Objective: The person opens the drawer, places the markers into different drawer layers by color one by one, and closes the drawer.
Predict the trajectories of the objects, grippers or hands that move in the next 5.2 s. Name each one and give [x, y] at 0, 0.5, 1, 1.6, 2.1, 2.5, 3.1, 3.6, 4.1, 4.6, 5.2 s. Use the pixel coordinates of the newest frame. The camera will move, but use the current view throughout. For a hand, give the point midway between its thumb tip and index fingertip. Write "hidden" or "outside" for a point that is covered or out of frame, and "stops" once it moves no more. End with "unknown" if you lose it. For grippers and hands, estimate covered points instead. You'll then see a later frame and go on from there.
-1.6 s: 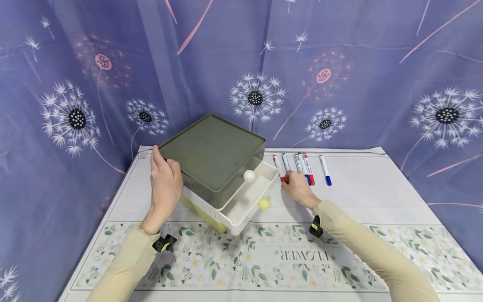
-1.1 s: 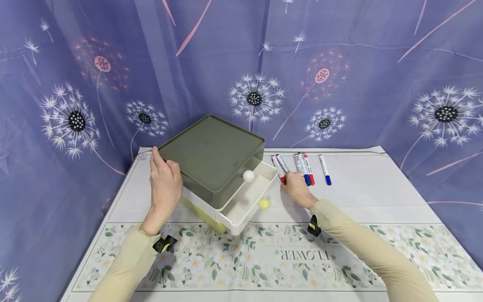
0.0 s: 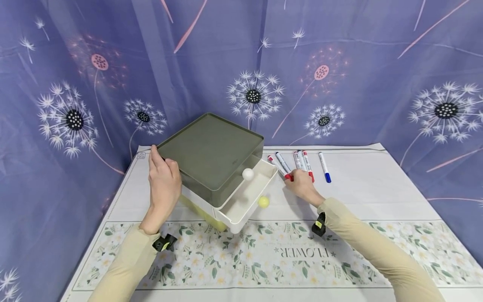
red-capped white marker: [279, 168] [279, 167] [280, 163] [285, 167] [285, 163] [287, 160] [287, 157] [288, 157] [286, 158] [285, 162] [280, 166]
right hand: [292, 183] [290, 178] [295, 171] [299, 168] [304, 165] [307, 163] [308, 161] [306, 159] [307, 159] [306, 160] [301, 159]

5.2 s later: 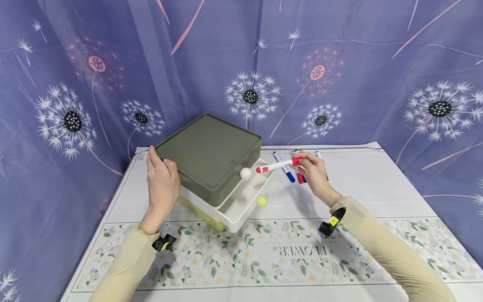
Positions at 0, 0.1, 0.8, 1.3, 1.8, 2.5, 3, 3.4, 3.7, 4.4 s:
red-capped white marker: [278, 165] [276, 166] [265, 174] [258, 187] [250, 197] [248, 202] stops
right hand: [298, 158] [296, 158] [285, 159] [273, 168] [265, 179] [260, 187] [261, 187] [262, 185] [268, 177] [285, 165]

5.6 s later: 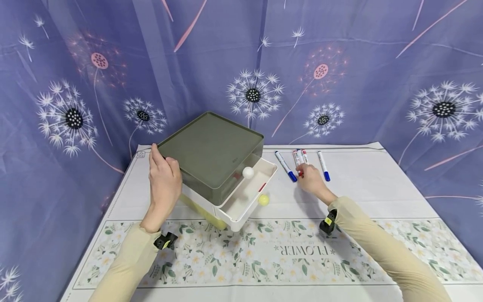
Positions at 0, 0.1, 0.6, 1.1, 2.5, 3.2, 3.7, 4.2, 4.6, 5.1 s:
red-capped white marker: [297, 164] [297, 164] [297, 164] hidden [295, 163] [294, 163] [295, 157] [295, 151] [292, 150] [290, 151]

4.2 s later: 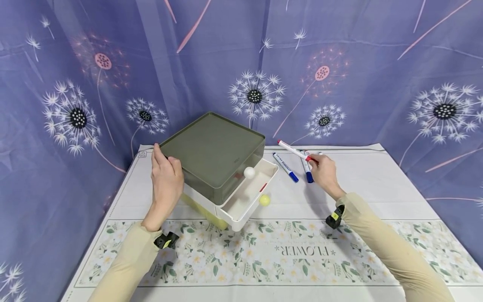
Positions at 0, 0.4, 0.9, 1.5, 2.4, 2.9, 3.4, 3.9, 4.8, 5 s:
red-capped white marker: [296, 152] [293, 151] [291, 151] [289, 155] [279, 162] [273, 169] [264, 178] [256, 186] [252, 195] [252, 196]
right hand: [312, 158] [311, 155] [310, 155] [306, 157] [298, 159] [290, 162] [281, 165] [274, 171] [267, 179] [268, 179]

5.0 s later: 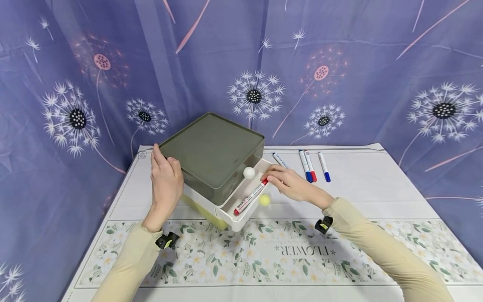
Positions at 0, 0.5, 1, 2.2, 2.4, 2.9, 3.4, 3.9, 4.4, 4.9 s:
right hand: [267, 179] [276, 173] [287, 164] [313, 169] [315, 169] [315, 174] stops

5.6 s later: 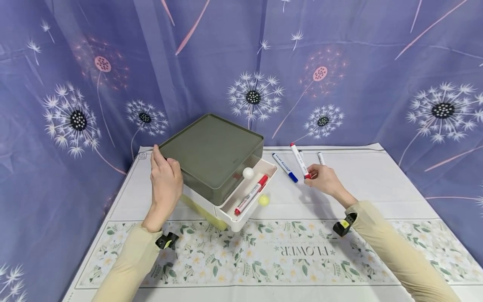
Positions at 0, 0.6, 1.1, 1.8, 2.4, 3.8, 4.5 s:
red-capped white marker: [300, 161] [296, 161] [293, 162] [290, 162] [285, 164] [261, 178] [252, 191]
right hand: [308, 178] [307, 173] [304, 172] [301, 170] [297, 170] [280, 167] [268, 179]

